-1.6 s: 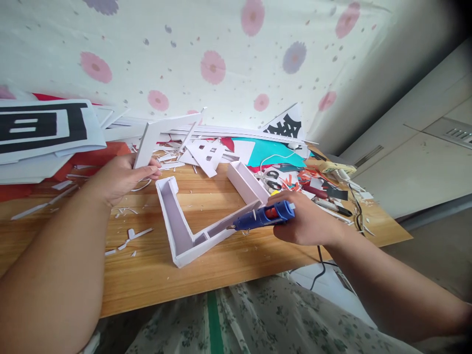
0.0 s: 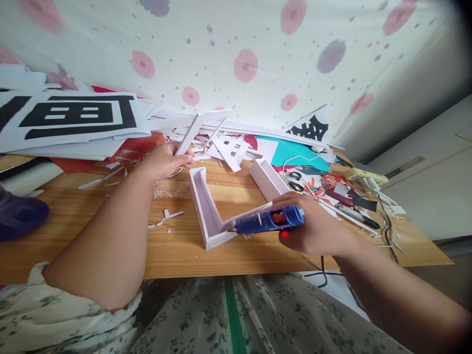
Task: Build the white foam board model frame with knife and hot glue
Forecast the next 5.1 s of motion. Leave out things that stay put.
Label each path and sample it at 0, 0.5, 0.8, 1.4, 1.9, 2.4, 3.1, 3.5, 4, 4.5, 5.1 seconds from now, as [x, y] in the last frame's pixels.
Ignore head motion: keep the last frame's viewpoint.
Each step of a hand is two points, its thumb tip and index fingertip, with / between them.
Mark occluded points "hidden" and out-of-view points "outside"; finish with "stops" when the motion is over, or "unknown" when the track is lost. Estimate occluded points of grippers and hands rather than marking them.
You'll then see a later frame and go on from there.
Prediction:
blue hot glue gun: [267, 219] [269, 214] [271, 211] [273, 205] [275, 200] [246, 192] [236, 176] [227, 164] [222, 157] [225, 156] [217, 168]

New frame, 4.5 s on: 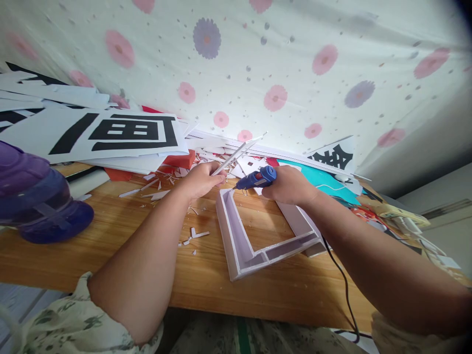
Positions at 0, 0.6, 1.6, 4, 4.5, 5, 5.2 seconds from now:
blue hot glue gun: [257, 179] [251, 191] [266, 218] outside outside stops
flat white U-shaped foam board panel: [246, 145] [247, 145] [248, 146] hidden hidden [303, 271] [298, 245]
right hand: [266, 190]/[267, 189] [262, 203]/[263, 202] [285, 233]/[293, 229] outside unknown

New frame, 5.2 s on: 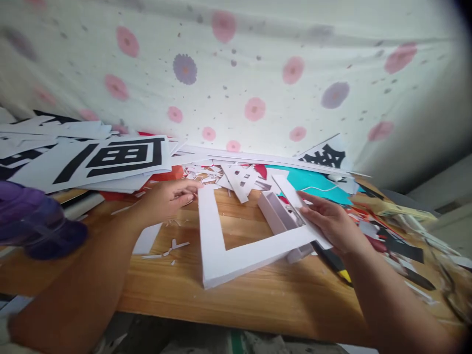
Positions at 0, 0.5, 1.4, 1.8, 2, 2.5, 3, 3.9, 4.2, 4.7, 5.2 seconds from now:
flat white U-shaped foam board panel: [258, 253] [251, 254] [255, 251] [255, 248] [257, 248] [257, 251] [247, 248] [256, 260] stops
left hand: [196, 195]/[204, 187] [200, 198]/[200, 201] [206, 201]/[209, 201] [206, 200]/[204, 207] [208, 198]/[203, 207] [210, 200]/[208, 200] [212, 200]/[213, 201] [211, 201]/[216, 197] [212, 200]/[213, 193] [273, 262]/[281, 240] [272, 259]/[277, 252]
right hand: [296, 206]/[294, 192] [286, 213]/[287, 204] [291, 211]/[289, 205] [293, 212]/[287, 205] [294, 212]/[287, 204] [296, 217]/[287, 207] [279, 260]/[269, 235] [226, 270]/[218, 253] [224, 277]/[218, 251] [309, 262]/[305, 231] [305, 274]/[299, 251]

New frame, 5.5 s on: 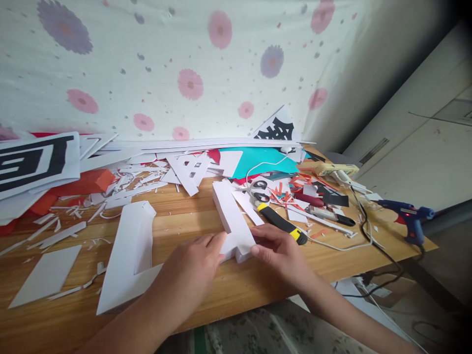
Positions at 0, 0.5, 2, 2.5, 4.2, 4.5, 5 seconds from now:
white U-shaped foam board frame with walls: [181, 270] [181, 270] [160, 318] outside [176, 282] [170, 251] [153, 235]
flat white U-shaped foam board panel: [181, 270] [181, 270] [181, 325] outside [188, 264] [180, 241] [174, 217]
left hand: [216, 251]/[225, 242] [215, 255]/[226, 240] [83, 228]/[102, 198] [83, 273]/[92, 233] [195, 328]/[201, 326] [210, 259]/[211, 245] [191, 231]/[198, 223]
right hand: [249, 245]/[243, 234] [208, 183]/[212, 191] [110, 214]/[84, 217] [69, 276]/[24, 284] [240, 161]/[239, 167] [232, 139]/[233, 155] [209, 186]/[197, 182]

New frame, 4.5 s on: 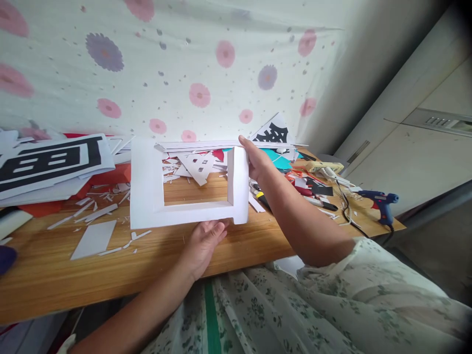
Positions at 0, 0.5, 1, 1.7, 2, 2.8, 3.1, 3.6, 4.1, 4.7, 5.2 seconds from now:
blue hot glue gun: [381, 202] [381, 202] [381, 202] [381, 202] [381, 202] [381, 202] [381, 202] [381, 202] [381, 202] [381, 202] [390, 178]
white U-shaped foam board frame with walls: [195, 211] [184, 199] [197, 184] [194, 181] [197, 181] [197, 182] [198, 186] [211, 192] [208, 194] [204, 202] [196, 200]
flat white U-shaped foam board panel: [195, 216] [190, 195] [200, 183] [197, 180] [202, 181] [201, 184] [202, 189] [215, 197] [212, 199] [207, 212] [200, 208]
left hand: [222, 221]/[221, 218] [208, 200]/[211, 200] [226, 212]/[216, 169] [219, 204]/[216, 169] [216, 209]/[215, 176] [218, 201]/[212, 158] [216, 204]/[217, 169] [216, 214]/[222, 178] [215, 215]/[221, 177] [205, 214]/[234, 182] [205, 201]/[232, 170]
right hand: [237, 137]/[237, 150] [222, 166]/[211, 169] [225, 171]/[219, 170] [221, 173]/[217, 170] [227, 168]/[223, 160] [222, 175]/[222, 161] [231, 174]/[235, 155] [234, 188]/[229, 160] [233, 188]/[226, 164] [385, 197]/[398, 202] [351, 184]/[357, 178]

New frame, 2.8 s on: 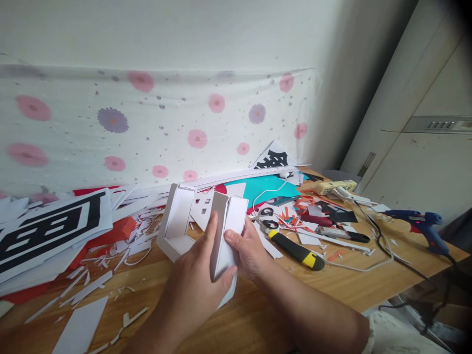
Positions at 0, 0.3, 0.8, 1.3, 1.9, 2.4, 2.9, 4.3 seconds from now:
blue hot glue gun: [420, 223] [420, 223] [420, 223] [420, 223] [420, 223] [435, 208] [299, 265] [310, 245]
white U-shaped foam board frame with walls: [198, 246] [199, 252] [216, 255] [213, 258] [209, 268] [199, 271] [197, 273] [205, 270]
flat white U-shaped foam board panel: [203, 248] [205, 256] [221, 261] [219, 264] [214, 282] [205, 282] [202, 284] [209, 280]
left hand: [225, 261]/[213, 212] [224, 266]/[219, 225] [225, 281]/[227, 237] [224, 281]/[226, 233] [211, 283]/[241, 234] [209, 268]/[238, 220] [215, 269]/[239, 217] [226, 275]/[240, 223]
right hand: [226, 235]/[225, 211] [236, 233]/[238, 200] [243, 254]/[232, 216] [241, 253]/[229, 221] [430, 224]/[451, 228] [384, 220]/[388, 210] [285, 282]/[277, 278] [305, 269]/[293, 253]

